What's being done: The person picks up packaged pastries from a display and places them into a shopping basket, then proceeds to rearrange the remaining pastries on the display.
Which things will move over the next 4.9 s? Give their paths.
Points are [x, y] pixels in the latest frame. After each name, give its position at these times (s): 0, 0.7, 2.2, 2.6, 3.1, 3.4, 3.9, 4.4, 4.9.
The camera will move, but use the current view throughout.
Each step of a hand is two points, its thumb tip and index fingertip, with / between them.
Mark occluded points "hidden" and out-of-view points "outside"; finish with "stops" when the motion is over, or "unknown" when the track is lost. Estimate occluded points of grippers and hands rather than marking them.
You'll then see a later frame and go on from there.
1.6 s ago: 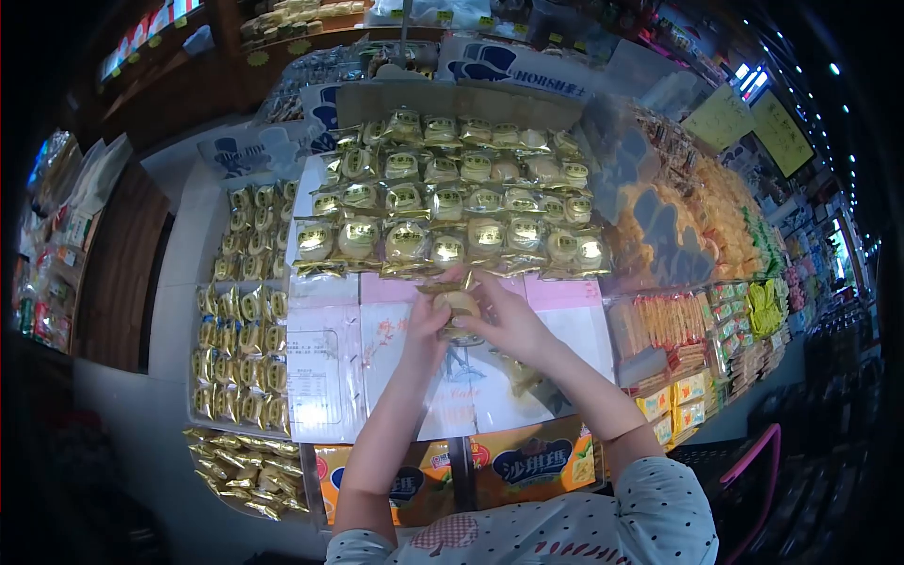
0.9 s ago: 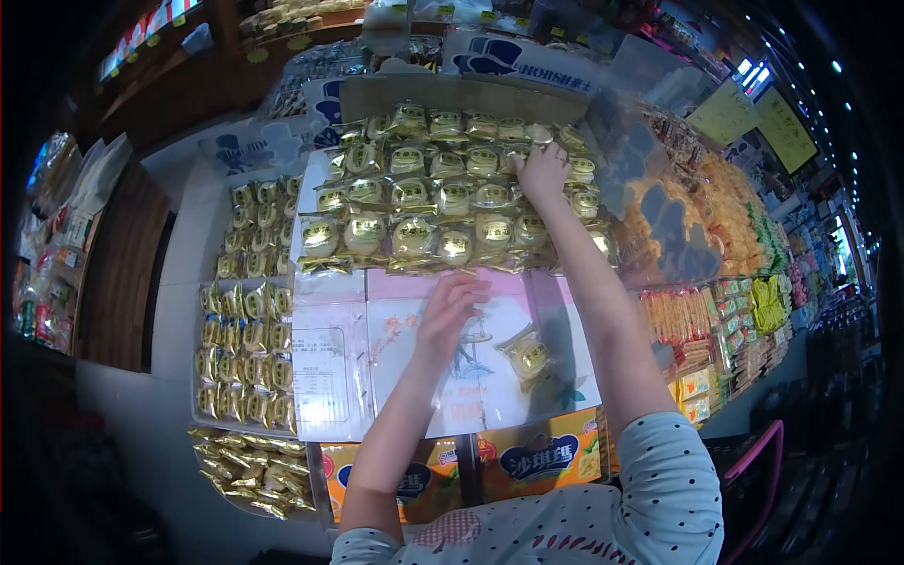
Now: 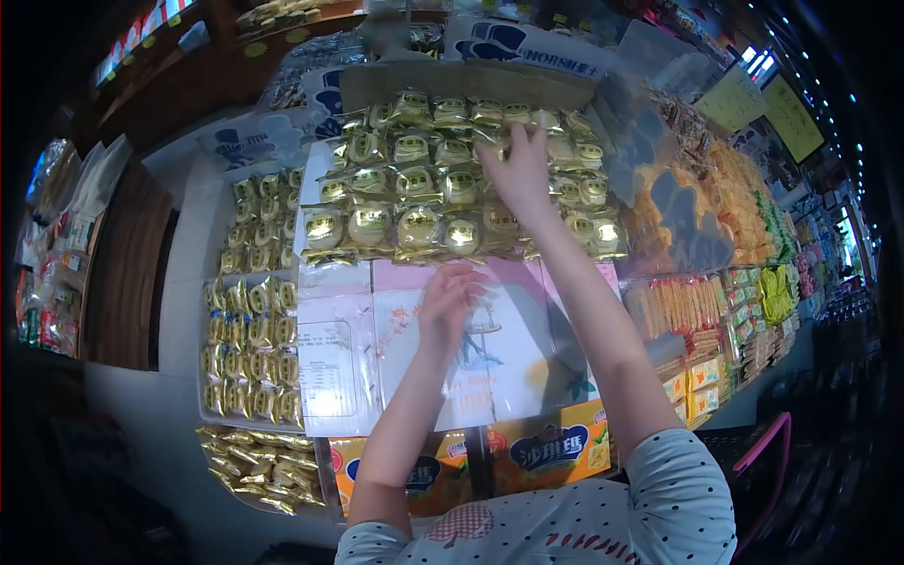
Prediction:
gold-wrapped round pastry: [493, 145] [474, 138] stops
gold-wrapped round pastry: hidden hidden hidden hidden [740, 484] [766, 484] [489, 276] [447, 137] [483, 150]
left hand: [457, 287]/[468, 267] [486, 302]/[487, 281] [677, 492]/[680, 490] [673, 489]/[676, 488] [687, 492]/[695, 489] [697, 514]/[726, 484] [503, 294]/[468, 259] [450, 131]/[419, 123] [495, 157]/[480, 132]
right hand: [483, 153]/[510, 132] [595, 424]/[602, 407] [639, 506]/[646, 500] [636, 503]/[647, 495] [743, 482]/[745, 478] [757, 498]/[791, 457] [572, 392]/[595, 348] [523, 406]/[529, 385] [546, 428]/[558, 404]

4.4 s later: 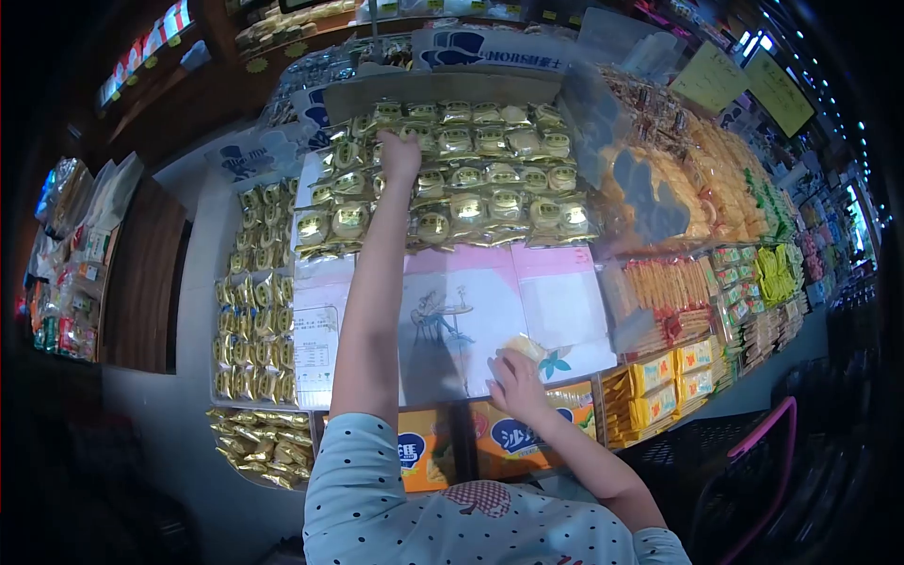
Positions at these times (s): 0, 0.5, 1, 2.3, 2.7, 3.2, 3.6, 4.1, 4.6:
gold-wrapped round pastry: [414, 140] [435, 148] hidden hidden hidden hidden hidden hidden hidden
left hand: [415, 134]/[389, 130] [446, 153]/[430, 133] [592, 437]/[604, 425] [672, 527]/[682, 524] [640, 541]/[652, 537] [488, 558]/[491, 553] [378, 549]/[374, 543] [388, 558]/[397, 556] [236, 501]/[234, 496]
right hand: [492, 382]/[495, 360] [511, 401]/[520, 377] [616, 495]/[636, 483] unknown

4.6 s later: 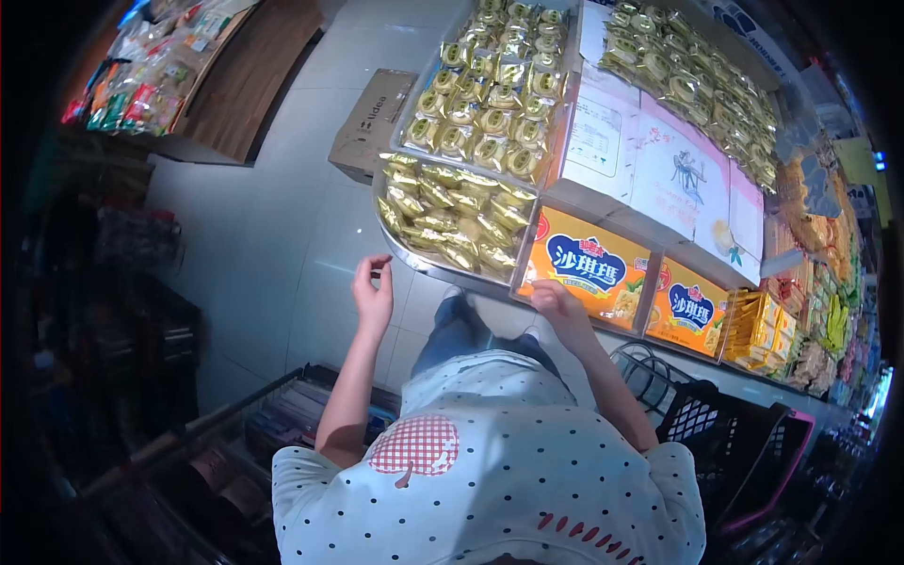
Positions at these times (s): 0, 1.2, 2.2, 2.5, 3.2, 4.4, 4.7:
left hand: [389, 267]/[389, 259] [419, 244]/[429, 225] [450, 245]/[460, 228] [446, 253]/[451, 239] [452, 253]/[454, 241] [439, 255]/[442, 231] [437, 252]/[439, 239]
right hand: [534, 306]/[533, 291] [498, 271]/[504, 252] [483, 247]/[484, 236] [473, 239]/[477, 234] [476, 227]/[479, 225] [464, 236]/[470, 228] [461, 236]/[472, 225]

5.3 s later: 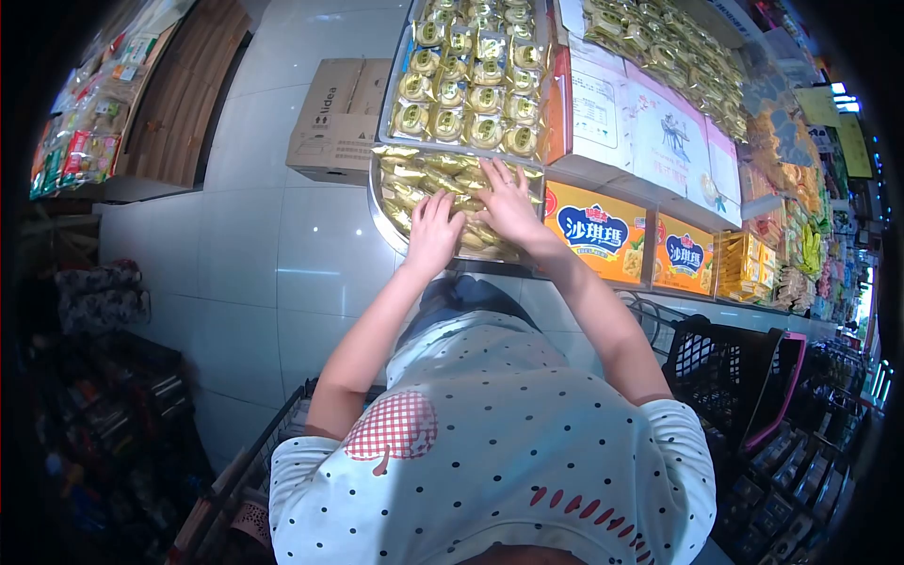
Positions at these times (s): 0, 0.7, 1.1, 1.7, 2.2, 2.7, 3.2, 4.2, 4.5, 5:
gold-wrapped round pastry: [411, 119] [411, 119] [411, 119] [411, 119] [411, 119] [419, 119] [514, 175] [501, 247] stops
gold-wrapped round pastry: [415, 88] [415, 88] [415, 88] [415, 88] [415, 88] [415, 88] [430, 88] [472, 196] [467, 225] [468, 234]
left hand: [461, 231]/[457, 221] [479, 233]/[484, 204] [472, 241]/[473, 201] [368, 218]/[361, 202] [368, 196]/[366, 185] [400, 91]/[410, 64] [431, 93]/[442, 89] [473, 198]/[471, 176] [480, 246]/[479, 234] [475, 252]/[477, 236]
right hand: [480, 215]/[484, 204] [521, 232]/[515, 219] [517, 245]/[516, 218] [481, 130]/[492, 121] [405, 130]/[435, 116] [418, 113]/[456, 100] [521, 183]/[532, 161] [516, 259]/[510, 242] [517, 265]/[515, 245] [518, 261]/[519, 244]

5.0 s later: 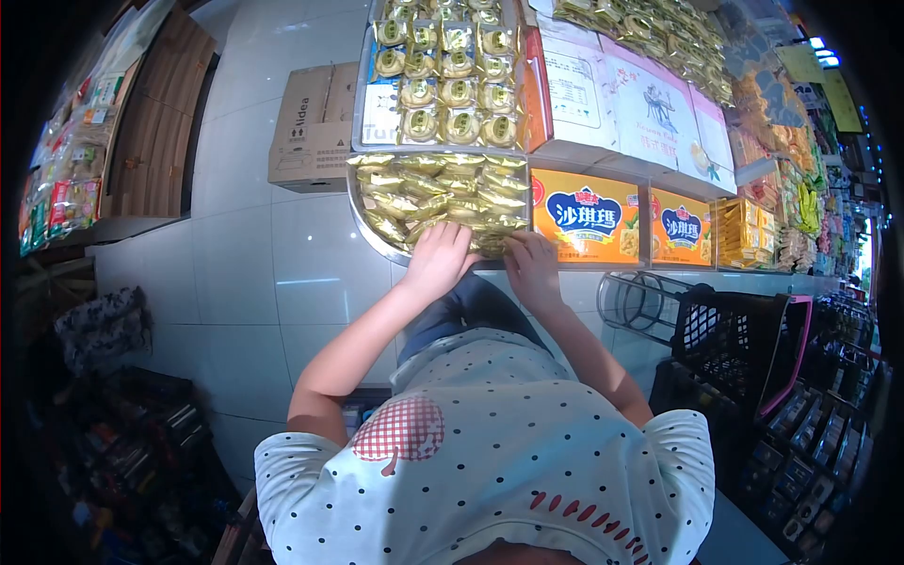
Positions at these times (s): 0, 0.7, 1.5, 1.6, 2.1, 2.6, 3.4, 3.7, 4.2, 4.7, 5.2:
gold-wrapped round pastry: [390, 62] [390, 62] [390, 62] [390, 62] [390, 62] [390, 62] [390, 62] [390, 62] [387, 54] [421, 76] [480, 141]
gold-wrapped round pastry: [391, 32] [391, 32] [391, 32] [391, 32] [391, 32] [391, 32] [391, 32] [392, 28] [393, 21] [421, 4] [497, 42]
left hand: [464, 255]/[464, 238] [468, 277]/[472, 245] [461, 291]/[472, 255] [461, 288]/[472, 252] [400, 225]/[407, 198] [328, 99]/[338, 83] [393, 23]/[420, 21] [391, 21]/[413, 22] [383, 17]/[404, 17] [410, 2]/outside [506, 29]/[510, 24]
right hand: [510, 258]/[508, 241] [497, 278]/[494, 249] [491, 258]/[490, 237] [490, 254]/[489, 235] [474, 205]/[472, 189] [403, 138]/[411, 128] [387, 65]/[407, 63] [384, 59]/[403, 52] [374, 57]/[395, 47] [413, 70]/[441, 75] [478, 137]/[498, 152]

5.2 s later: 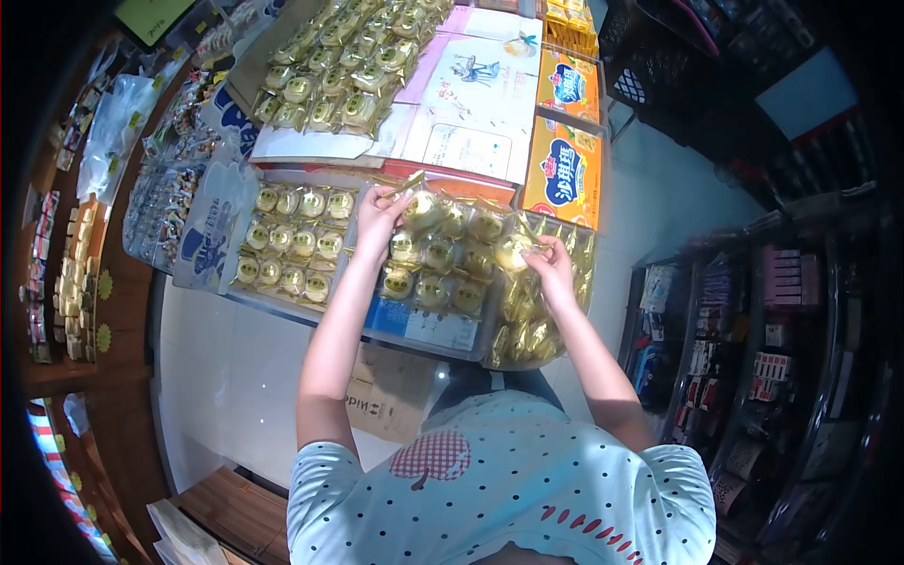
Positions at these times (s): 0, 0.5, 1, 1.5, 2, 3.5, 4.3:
gold-wrapped round pastry: [516, 251] [504, 127] [426, 102] [420, 102] [416, 98] [416, 98] hidden
gold-wrapped round pastry: [420, 208] [414, 134] [403, 131] [405, 126] [404, 125] [404, 125] hidden
gold-wrapped round pastry: [431, 292] [431, 292] [431, 292] [431, 292] [431, 292] [403, 156] [408, 112]
gold-wrapped round pastry: [468, 298] [468, 298] [468, 298] [468, 298] [468, 298] [449, 110] [419, 86]
left hand: [409, 195]/[396, 189] [401, 127]/[378, 142] [427, 149]/[398, 149] [423, 151]/[402, 139] [410, 305]/[418, 284] [399, 161]/[377, 152] [403, 105]/[386, 106]
right hand: [524, 254]/[536, 240] [511, 120]/[525, 107] [423, 86]/[425, 83] [426, 76]/[431, 74] [481, 304]/[479, 284] [454, 104]/[466, 87] [418, 69]/[424, 73]

